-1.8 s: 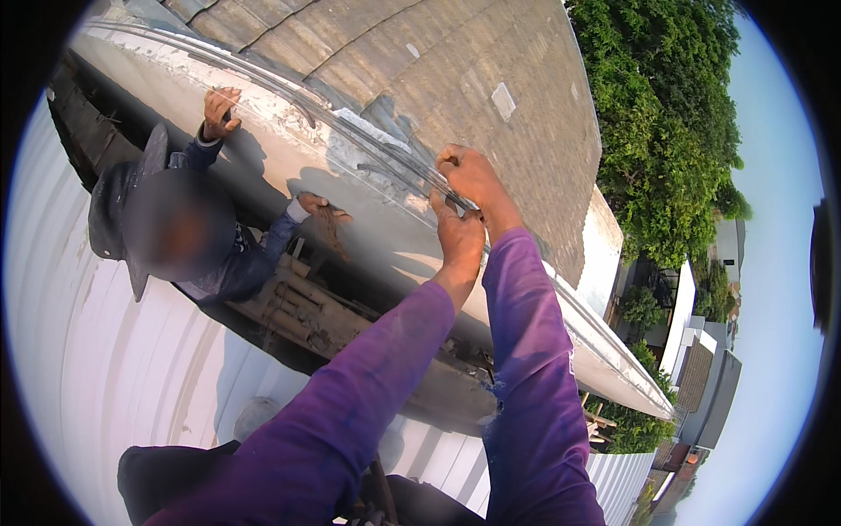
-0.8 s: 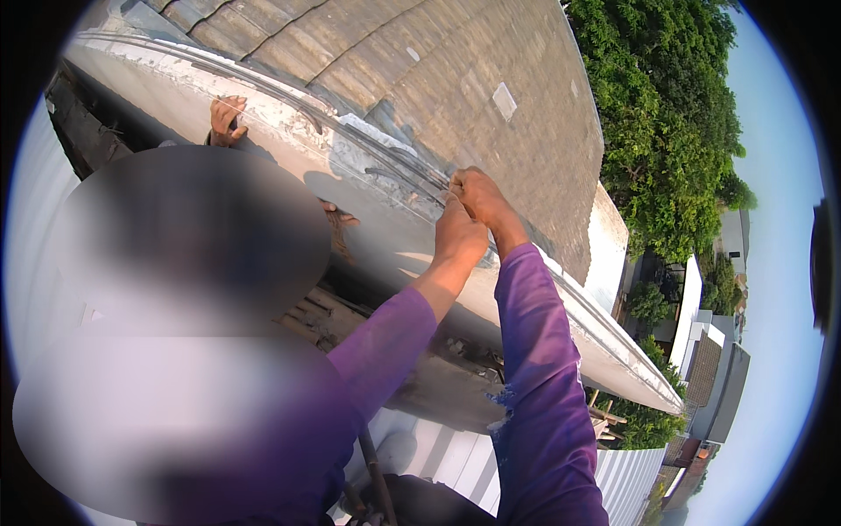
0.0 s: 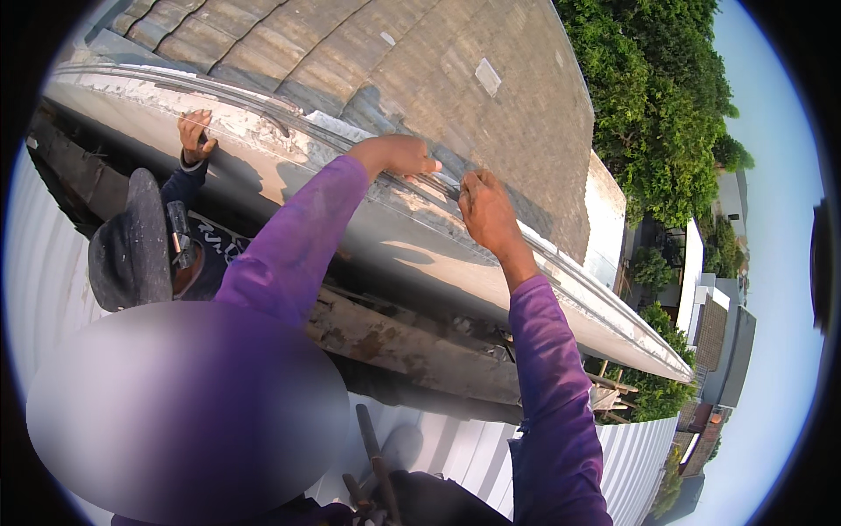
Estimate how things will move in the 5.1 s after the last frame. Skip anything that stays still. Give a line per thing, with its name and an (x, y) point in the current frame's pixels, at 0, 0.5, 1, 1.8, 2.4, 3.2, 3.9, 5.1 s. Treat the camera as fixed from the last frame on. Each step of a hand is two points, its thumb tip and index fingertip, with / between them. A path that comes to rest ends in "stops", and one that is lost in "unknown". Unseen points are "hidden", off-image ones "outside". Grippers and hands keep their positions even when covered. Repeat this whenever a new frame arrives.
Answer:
thin tie wire: (448, 181) (438, 175) (441, 173) (449, 169) (448, 167) (441, 168) (441, 173) (441, 165)
left hand: (429, 180)/(417, 174) (427, 186)/(427, 169) (428, 190)/(435, 173) (431, 195)/(436, 174) (438, 193)/(435, 175) (440, 192)/(423, 175) stops
right hand: (462, 192)/(465, 184) (446, 171)/(447, 167) (451, 175)/(456, 168) (460, 165)/(464, 163) (463, 169)/(463, 159) (456, 185)/(445, 176) (453, 182)/(446, 177) (446, 167)/(449, 158)

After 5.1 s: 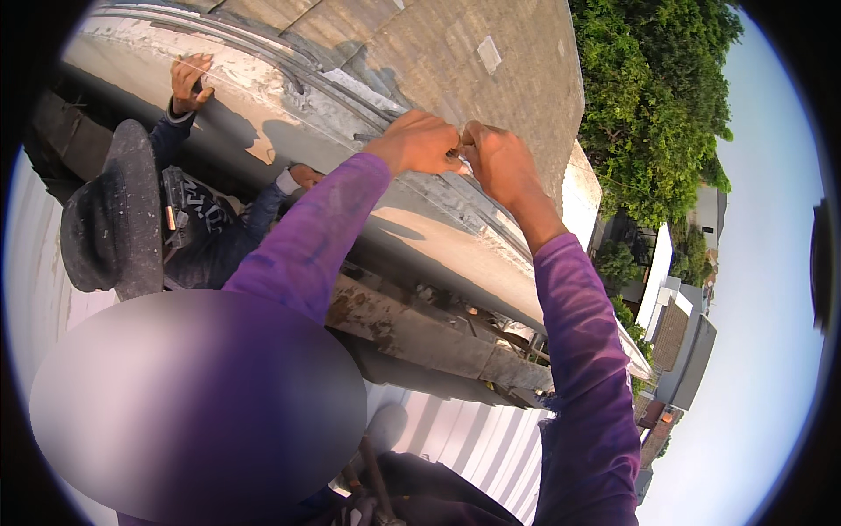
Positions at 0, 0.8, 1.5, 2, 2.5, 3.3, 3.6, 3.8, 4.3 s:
left hand: (456, 168)/(443, 153) (460, 150)/(443, 153) (450, 141)/(428, 144) (461, 148)/(446, 148) (433, 155)/(429, 151) (443, 164)/(431, 152) (446, 165)/(434, 150) (444, 165)/(435, 147) (439, 154)/(438, 136)
right hand: (468, 152)/(473, 144) (470, 148)/(474, 152) (463, 158)/(464, 161) (451, 164)/(444, 176) (462, 169)/(460, 154) (462, 157)/(473, 159) (461, 156)/(464, 159) (465, 169)/(468, 162) (510, 233)/(509, 206)

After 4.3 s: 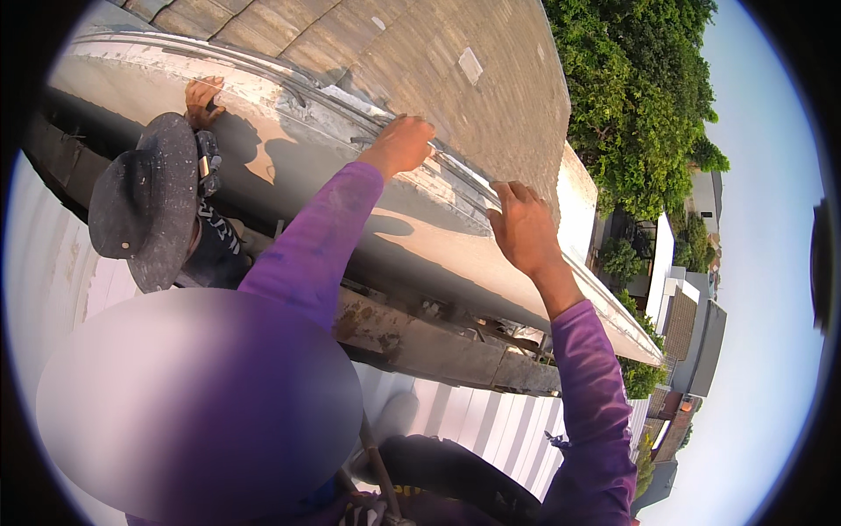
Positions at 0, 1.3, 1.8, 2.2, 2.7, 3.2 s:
long-handled steel pincers: (378, 471) (366, 454) (598, 448) (551, 345) (541, 296) (633, 140)
thin tie wire: (436, 147) hidden hidden (409, 151) (433, 132) (423, 132)
left hand: (431, 153)/(430, 138) (398, 387)/(406, 374) (395, 390)/(410, 373) (418, 376)/(413, 369) (420, 123)/(416, 114) (432, 131)/(413, 122)
right hand: (499, 213)/(496, 190) (361, 498)/(335, 485) (575, 498)/(553, 480) (558, 371)/(538, 358) (547, 319)/(523, 293) (606, 214)/(604, 161)

